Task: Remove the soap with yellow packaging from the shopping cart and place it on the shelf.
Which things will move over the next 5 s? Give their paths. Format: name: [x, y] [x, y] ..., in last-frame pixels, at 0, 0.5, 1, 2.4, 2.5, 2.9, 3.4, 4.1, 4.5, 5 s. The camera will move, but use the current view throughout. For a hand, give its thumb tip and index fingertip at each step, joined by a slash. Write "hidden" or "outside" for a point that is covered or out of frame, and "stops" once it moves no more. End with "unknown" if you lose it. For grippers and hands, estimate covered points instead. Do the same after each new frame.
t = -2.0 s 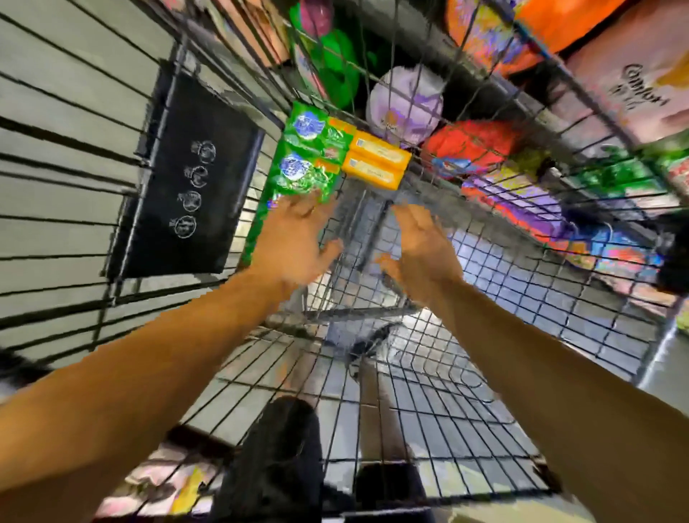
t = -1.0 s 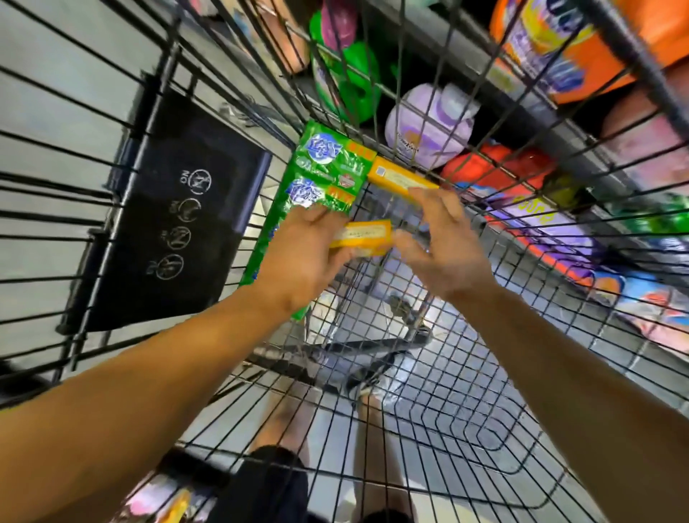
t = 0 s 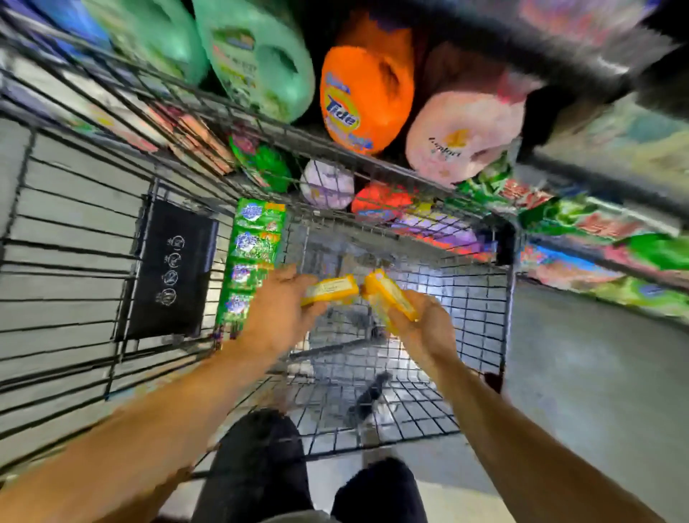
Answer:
yellow soap box: [331, 290] [647, 426] outside outside outside outside outside hidden hidden hidden
yellow soap box: [390, 299] [681, 413] outside outside outside outside outside hidden hidden hidden
left hand: [325, 304]/[315, 281] [617, 431]/[587, 380] outside unknown
right hand: [388, 306]/[390, 314] outside/[680, 429] outside unknown

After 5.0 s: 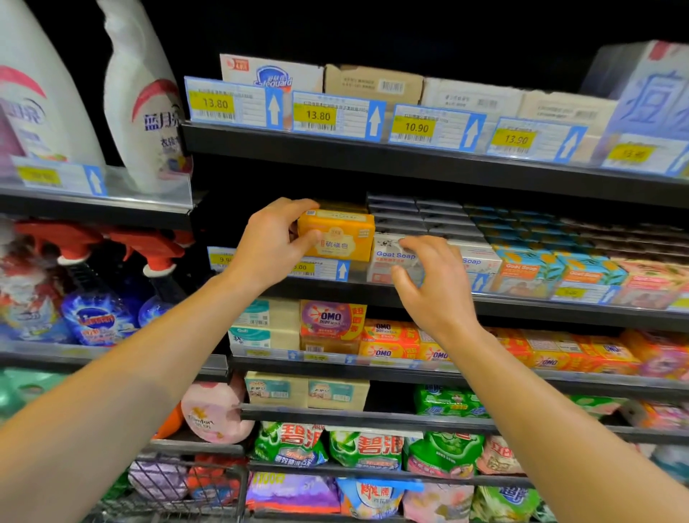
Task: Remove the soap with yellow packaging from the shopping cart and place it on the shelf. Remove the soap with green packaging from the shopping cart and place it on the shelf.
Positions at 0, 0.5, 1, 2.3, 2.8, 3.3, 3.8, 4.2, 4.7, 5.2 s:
yellow soap box: [335, 235] [340, 242] [337, 251] stops
left hand: [319, 228]/[315, 198] [323, 237]/[318, 209] [318, 244]/[321, 226] outside/[168, 519] outside outside outside outside outside outside
right hand: [395, 264]/[401, 237] [397, 263]/[400, 240] [396, 269]/[398, 246] outside/[269, 496] outside outside outside outside outside outside

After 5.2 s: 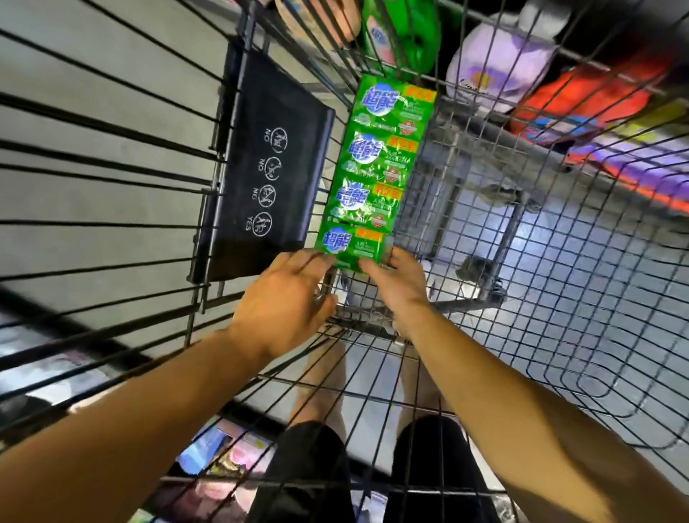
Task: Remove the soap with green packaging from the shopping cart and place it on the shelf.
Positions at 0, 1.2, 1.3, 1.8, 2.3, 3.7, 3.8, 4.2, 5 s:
green soap pack: [353, 245] [339, 258] [339, 257] [328, 269] [317, 279] hidden hidden hidden hidden
green soap pack: [364, 201] [364, 201] [364, 201] [351, 213] [363, 223] hidden hidden hidden hidden
left hand: [334, 295]/[333, 256] [340, 256]/[309, 215] [340, 256]/[310, 214] [329, 271]/[300, 227] [320, 285]/[291, 241] unknown
right hand: [357, 259]/[367, 248] [367, 203]/[388, 190] [366, 207]/[395, 195] [356, 217]/[372, 208] [371, 227]/[382, 230] unknown

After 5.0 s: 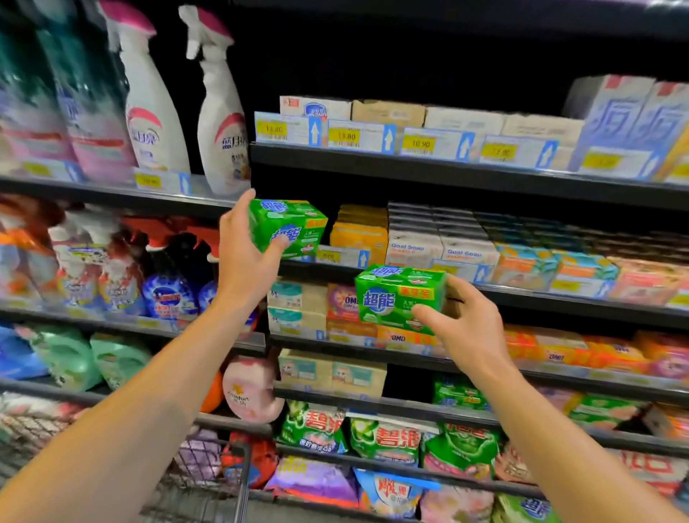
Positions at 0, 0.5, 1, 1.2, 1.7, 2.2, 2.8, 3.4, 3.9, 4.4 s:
green soap pack: [287, 226] [283, 226] [311, 212] [303, 209] [303, 212] [306, 212] [303, 217] [303, 229] [303, 229] [312, 216]
green soap pack: [401, 298] [397, 294] [416, 290] [410, 287] [393, 292] [392, 296] [396, 295] [388, 295] [383, 292] [378, 285]
left hand: [285, 236]/[252, 192] [258, 224]/[253, 198] [300, 198]/[285, 195] [311, 227]/[277, 205] [304, 241]/[278, 183] [291, 233]/[296, 179] [296, 234]/[294, 183] [293, 230]/[300, 210] [315, 255]/[310, 220] [328, 227]/[319, 214]
right hand: [410, 307]/[436, 271] [408, 306]/[429, 273] [430, 295]/[444, 270] [424, 292]/[440, 267] [405, 300]/[425, 269] [403, 306]/[424, 273] [406, 301]/[428, 274] [400, 301]/[421, 273] [393, 298]/[412, 271] [390, 291]/[413, 262]

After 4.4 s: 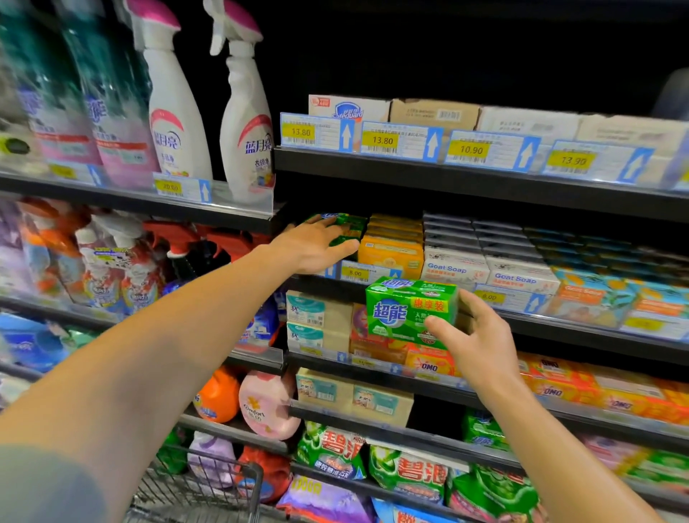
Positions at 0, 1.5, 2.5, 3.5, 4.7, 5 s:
green soap pack: [339, 228] hidden [352, 216] stops
green soap pack: [411, 311] [340, 234] [339, 241] [342, 240] [351, 236] [340, 238]
left hand: [356, 242]/[347, 225] [332, 263]/[332, 199] [333, 247]/[342, 215] [334, 237]/[342, 209] [349, 246]/[354, 208] [359, 254]/[351, 218]
right hand: [426, 319]/[452, 286] [400, 278]/[428, 237] [399, 287]/[417, 244] [399, 291]/[415, 245] [400, 287]/[415, 242] [388, 302]/[405, 253]

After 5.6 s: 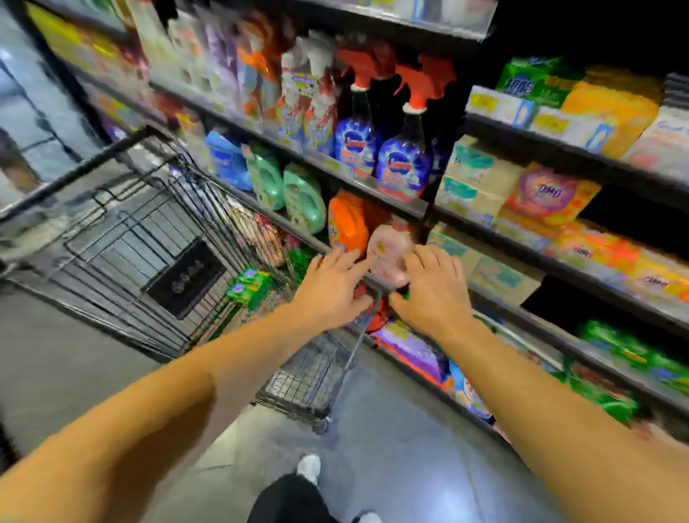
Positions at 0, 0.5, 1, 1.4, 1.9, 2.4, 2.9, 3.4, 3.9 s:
green soap pack: [243, 293] [243, 293] [243, 293] [243, 293] [243, 302] [257, 303] [279, 311] [283, 305] [329, 305]
green soap pack: [255, 279] [255, 279] [255, 279] [255, 279] [255, 279] [255, 279] [264, 285] [255, 292] [279, 286]
left hand: [371, 299]/[369, 261] [253, 294]/[254, 267] [241, 294]/[242, 273] [247, 301]/[242, 286] [234, 311]/[239, 289] [251, 306]/[259, 293] [259, 299]/[267, 273] [254, 305]/[257, 286] [281, 305]/[284, 276]
right hand: [389, 297]/[406, 254] [279, 294]/[292, 260] [256, 299]/[271, 279] [259, 310]/[271, 298] [256, 315]/[267, 297] [257, 318]/[267, 300] [275, 322]/[288, 303] [274, 317]/[292, 303] [320, 324]/[340, 302]

